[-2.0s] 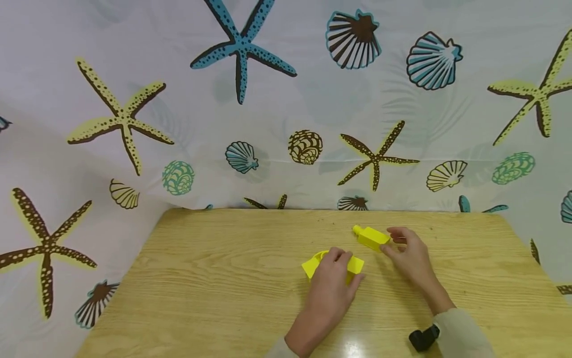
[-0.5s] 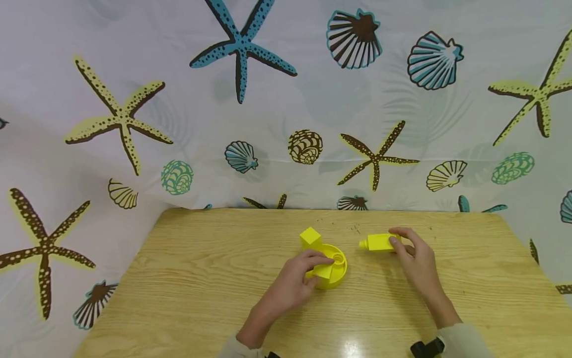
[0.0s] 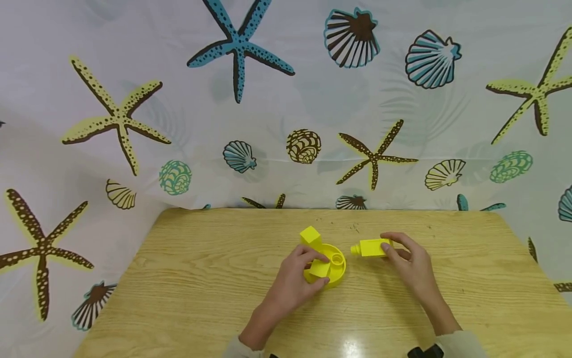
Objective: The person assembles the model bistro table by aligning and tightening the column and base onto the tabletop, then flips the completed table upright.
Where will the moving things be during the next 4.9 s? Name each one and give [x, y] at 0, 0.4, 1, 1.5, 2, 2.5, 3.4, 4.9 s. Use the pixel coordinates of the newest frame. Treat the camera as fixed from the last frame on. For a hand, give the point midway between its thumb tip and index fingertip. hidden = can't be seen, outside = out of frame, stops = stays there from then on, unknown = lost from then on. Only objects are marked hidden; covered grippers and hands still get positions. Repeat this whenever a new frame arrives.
yellow square leg with threaded tip: [373, 248] [369, 250] [367, 247] [364, 252] [356, 254] [346, 258] [338, 262] [333, 265]
left hand: [310, 262] [304, 260] [302, 259] [293, 252] stops
right hand: [357, 235] [353, 238] [351, 237] [348, 237] [341, 241] [331, 244] [322, 247] [322, 251]

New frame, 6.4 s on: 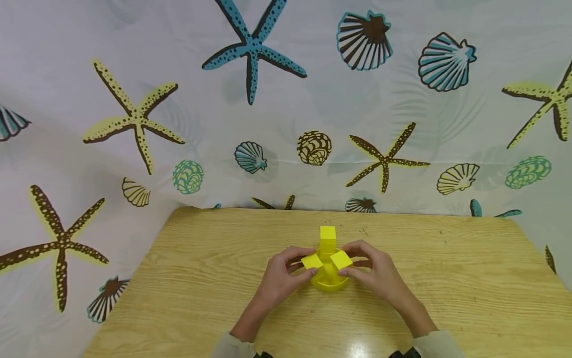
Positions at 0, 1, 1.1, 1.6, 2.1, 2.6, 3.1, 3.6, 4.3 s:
right hand: [320, 251] [319, 247] [317, 247] [326, 245] [329, 243] [333, 245] [329, 251] stops

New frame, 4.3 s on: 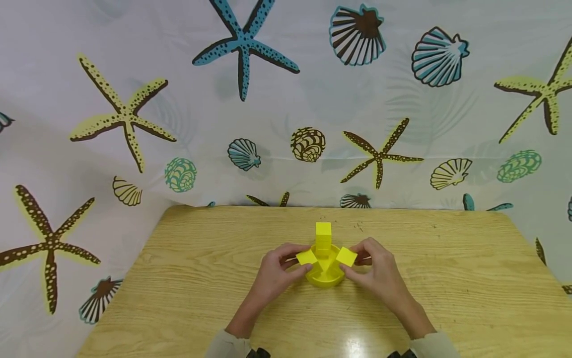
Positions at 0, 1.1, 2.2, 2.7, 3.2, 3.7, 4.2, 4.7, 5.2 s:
yellow round tabletop with two attached legs: [325, 266] [325, 266] [325, 254] [325, 245] [325, 247] [325, 246] [326, 246] [327, 249] [327, 253]
yellow square leg with threaded tip: [341, 263] [342, 263] [338, 233] [341, 222] [341, 222] [346, 227] hidden hidden hidden
left hand: [294, 249] [295, 257] [292, 239] [289, 238] [289, 237] [291, 237] stops
right hand: [325, 252] [318, 259] [322, 247] [324, 241] stops

